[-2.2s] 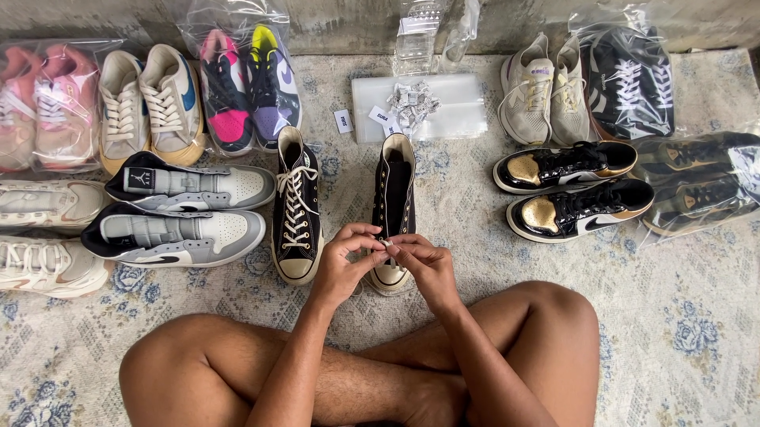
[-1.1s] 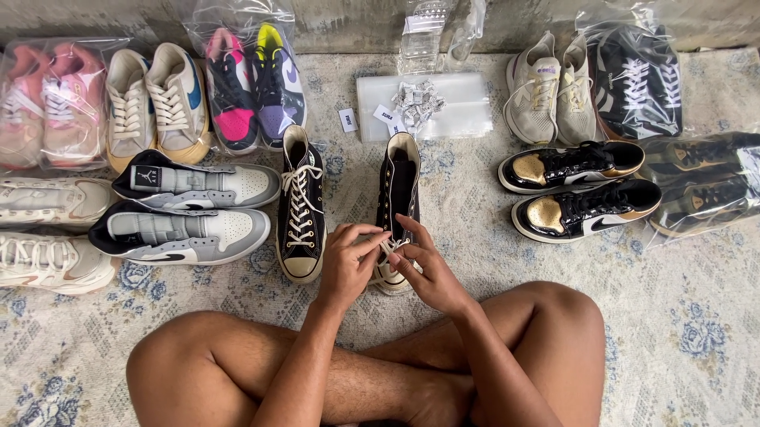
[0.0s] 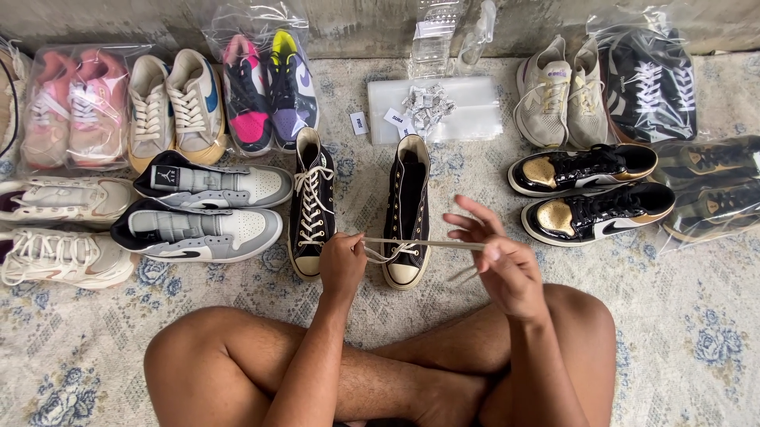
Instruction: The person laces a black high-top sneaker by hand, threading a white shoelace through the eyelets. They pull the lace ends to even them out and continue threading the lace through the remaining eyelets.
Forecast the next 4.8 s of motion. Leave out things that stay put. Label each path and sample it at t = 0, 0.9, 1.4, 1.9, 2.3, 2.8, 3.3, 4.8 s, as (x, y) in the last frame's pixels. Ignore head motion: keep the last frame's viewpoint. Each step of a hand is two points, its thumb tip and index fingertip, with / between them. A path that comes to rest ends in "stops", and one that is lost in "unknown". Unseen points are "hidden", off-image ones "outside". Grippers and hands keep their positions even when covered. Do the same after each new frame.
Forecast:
white shoelace: (401, 244) (407, 251) (409, 250) (407, 251) (404, 248) (407, 257) (410, 269) (406, 248)
left hand: (358, 243)/(363, 233) (414, 266)/(410, 232) (408, 269)/(414, 261) (398, 260)/(408, 255) (372, 241)/(383, 229) (373, 271)/(378, 287) (372, 289)/(376, 294) (397, 246)/(394, 248)
right hand: (488, 247)/(479, 275) (435, 251)/(432, 276) (410, 265)/(411, 281) (412, 265)/(415, 282) (438, 249)/(436, 272) (464, 234)/(468, 256) (489, 214)/(491, 230) (415, 245)/(415, 259)

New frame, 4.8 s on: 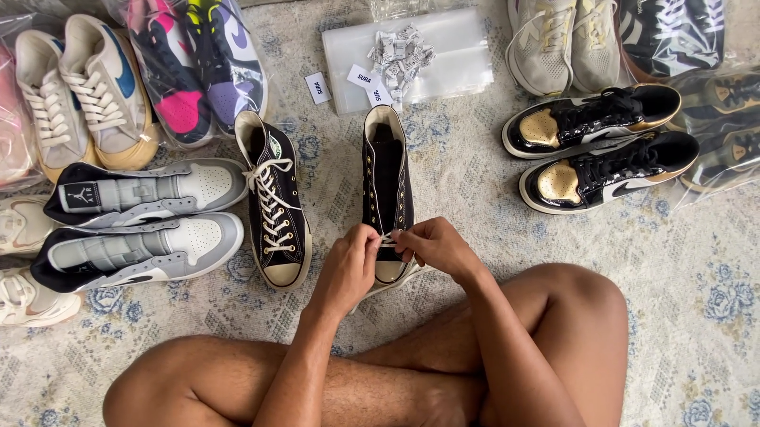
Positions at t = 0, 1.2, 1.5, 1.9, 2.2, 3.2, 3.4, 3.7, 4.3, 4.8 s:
white shoelace: (388, 242) (389, 253) (392, 252) (396, 251) (403, 254) (304, 230) (322, 191) (364, 219) (377, 233) (388, 242)
left hand: (377, 243)/(375, 244) (363, 241)/(371, 248) (349, 231)/(355, 242) (342, 226)/(345, 241) (380, 261)/(377, 269) (382, 232)/(372, 213) (377, 238)/(382, 236) (380, 230)/(382, 236) (379, 228)/(381, 231) (367, 224)/(372, 229)
right hand: (398, 238)/(399, 253) (420, 247)/(412, 252) (439, 238)/(440, 255) (480, 198)/(483, 231) (466, 228)/(463, 255) (248, 279)/(241, 204) (338, 259)/(332, 233) (391, 256)/(383, 228) (400, 261)/(392, 246) (428, 272)/(422, 259)

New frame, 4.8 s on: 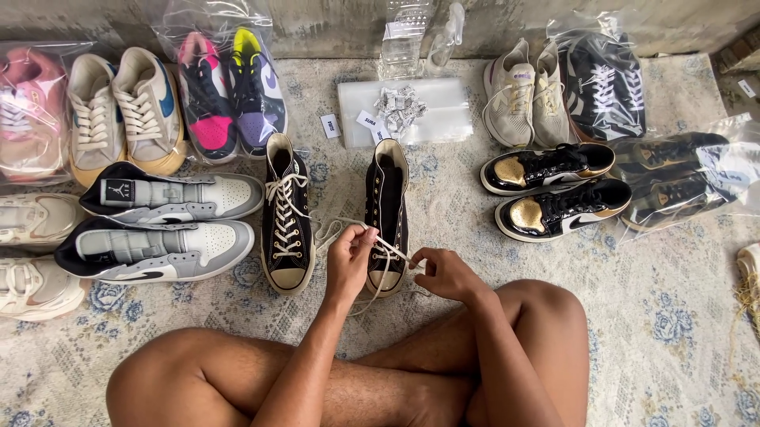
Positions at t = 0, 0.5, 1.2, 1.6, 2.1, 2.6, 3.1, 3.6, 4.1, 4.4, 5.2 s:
white shoelace: (387, 250) (388, 255) (383, 249) (385, 253) (393, 253) (401, 257) (401, 256) (404, 253) stops
left hand: (372, 231)/(375, 238) (360, 233)/(364, 235) (382, 244)/(383, 245) (391, 248)/(391, 247) (366, 236)/(368, 235) (345, 233)/(347, 235) (327, 230)/(329, 233) (311, 224)/(311, 227) (308, 223)/(305, 225) (315, 222)/(291, 206) (336, 233)/(336, 219)
right hand: (421, 279)/(415, 269) (431, 282)/(435, 282) (386, 256)/(385, 241) (388, 259)/(389, 256) (417, 265)/(417, 272) (458, 279)/(453, 289) (488, 277)/(487, 289) (489, 274)/(491, 283) (520, 267)/(523, 275) (523, 261)/(527, 271) (557, 260)/(531, 263)

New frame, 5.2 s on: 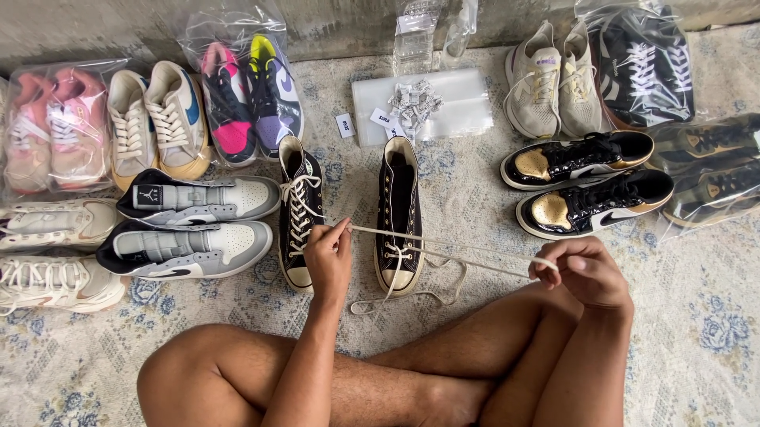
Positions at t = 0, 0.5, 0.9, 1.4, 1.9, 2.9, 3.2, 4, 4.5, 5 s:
white shoelace: (417, 251) (416, 251) (414, 250) (411, 256) (394, 254) (396, 255) (396, 262) stops
left hand: (348, 233)/(348, 219) (332, 227)/(331, 215) (337, 230)/(336, 219) (339, 229)/(337, 220) (371, 237)/(375, 226) (366, 235)/(370, 227) (370, 235)/(371, 227) (377, 233)/(377, 229) (378, 235)/(379, 231) (388, 234)/(380, 230)
right hand: (572, 264)/(545, 266) (530, 258)/(528, 276) (540, 247)/(545, 271) (499, 260)/(503, 280) (403, 256)/(398, 238) (413, 279)/(409, 283) (420, 274)/(414, 267) (400, 244)/(394, 232) (402, 239)/(392, 230) (397, 240)/(395, 237)

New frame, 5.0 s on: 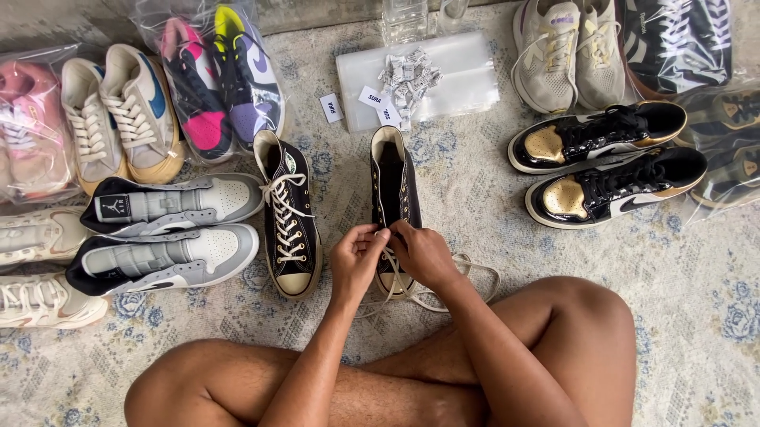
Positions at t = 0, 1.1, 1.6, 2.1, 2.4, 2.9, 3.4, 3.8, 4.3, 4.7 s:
white shoelace: (398, 270) (393, 251) (346, 248) (355, 247) (375, 248) (380, 247) (395, 248) stops
left hand: (384, 236)/(376, 230) (366, 236)/(369, 219) (177, 284)/(184, 242) (282, 265)/(270, 227) (352, 276)/(354, 264) (323, 261)/(317, 245) (386, 254)/(382, 242) (384, 256)/(386, 247) (385, 254)/(384, 254) (384, 252)/(383, 253)
right hand: (396, 239)/(393, 236) (409, 238)/(407, 236) (411, 239)/(411, 240) (422, 237)/(421, 234) (430, 232)/(428, 234) (450, 217)/(443, 218) (447, 211)/(437, 213) (448, 210)/(439, 213) (447, 204)/(438, 206) (444, 202)/(437, 206)

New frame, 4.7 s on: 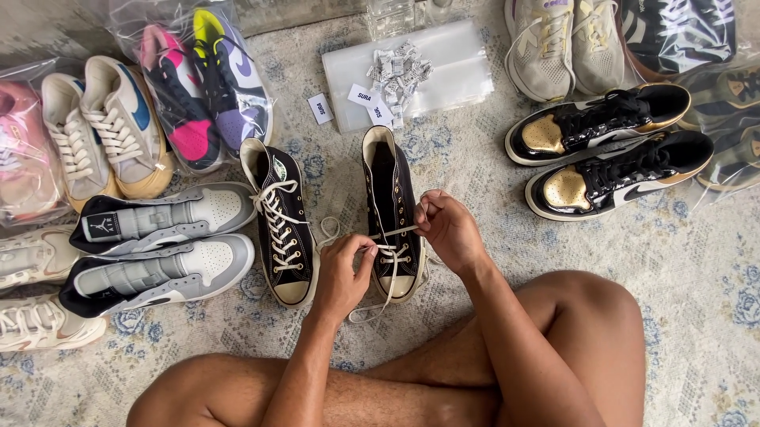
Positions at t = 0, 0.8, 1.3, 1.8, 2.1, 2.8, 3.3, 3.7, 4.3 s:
white shoelace: (389, 247) (389, 249) (393, 247) (398, 244) (392, 246) (394, 264) stops
left hand: (376, 250)/(375, 251) (374, 244)/(373, 235) (361, 239)/(366, 229) (368, 245)/(372, 237) (344, 264)/(346, 256) (389, 233)/(368, 231) (364, 223)/(365, 233) (367, 220)/(372, 225) (382, 220)/(382, 229)
right hand: (435, 196)/(428, 200) (401, 248)/(406, 242) (412, 245)/(419, 242) (447, 238)/(454, 238) (442, 245)/(451, 245) (414, 226)/(427, 211) (391, 222)/(425, 196) (401, 212)/(428, 183) (400, 199)/(433, 194)

